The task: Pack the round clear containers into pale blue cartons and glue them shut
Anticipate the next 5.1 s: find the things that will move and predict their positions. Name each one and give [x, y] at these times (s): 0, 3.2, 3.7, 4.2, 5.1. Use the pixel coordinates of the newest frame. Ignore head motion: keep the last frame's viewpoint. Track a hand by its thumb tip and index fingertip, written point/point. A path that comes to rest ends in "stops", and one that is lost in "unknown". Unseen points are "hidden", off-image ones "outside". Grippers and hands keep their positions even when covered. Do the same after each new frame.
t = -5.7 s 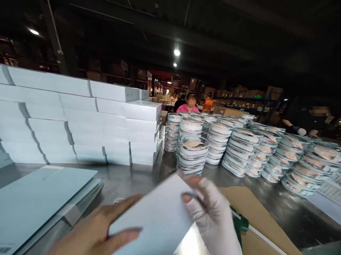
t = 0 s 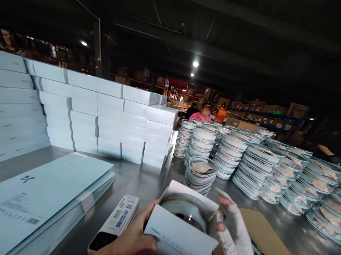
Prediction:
pale blue carton: [180, 228] [182, 231] [181, 234] [177, 237] [172, 236]
green hot glue gun: [256, 249] hidden hidden [244, 253] [239, 246]
left hand: [157, 242]/[169, 205] [177, 240]/[185, 210] [167, 234]/[174, 208] outside/[167, 221] [156, 249]/[169, 236]

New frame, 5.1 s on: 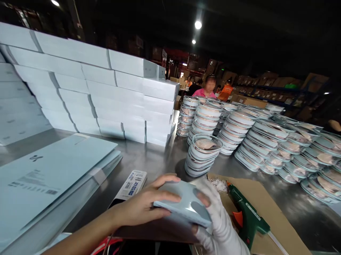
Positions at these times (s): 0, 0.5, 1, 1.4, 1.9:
pale blue carton: [181, 204] [167, 126] [156, 68] [161, 71] [161, 71]
pale blue carton: [48, 174] [48, 174] [52, 173] [122, 165] [164, 197]
left hand: [167, 213]/[178, 204] [138, 170]/[143, 154] [54, 144]/[30, 158] [71, 152]/[68, 152] [148, 232]/[162, 170]

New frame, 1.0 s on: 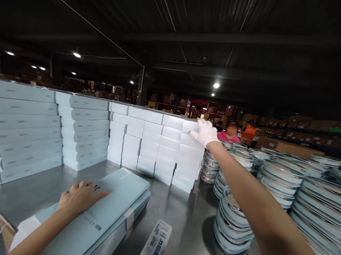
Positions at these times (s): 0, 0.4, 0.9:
pale blue carton: [96, 209] [157, 214] outside
left hand: [111, 182]/[93, 192] [134, 198]/[129, 195] outside/[203, 235]
right hand: [191, 131]/[197, 120] [201, 240]/[208, 222] unknown

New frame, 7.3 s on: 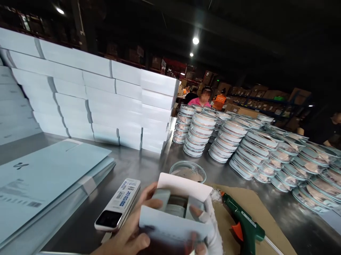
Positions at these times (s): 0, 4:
left hand: [146, 231]/[161, 202] [153, 195]/[155, 170]

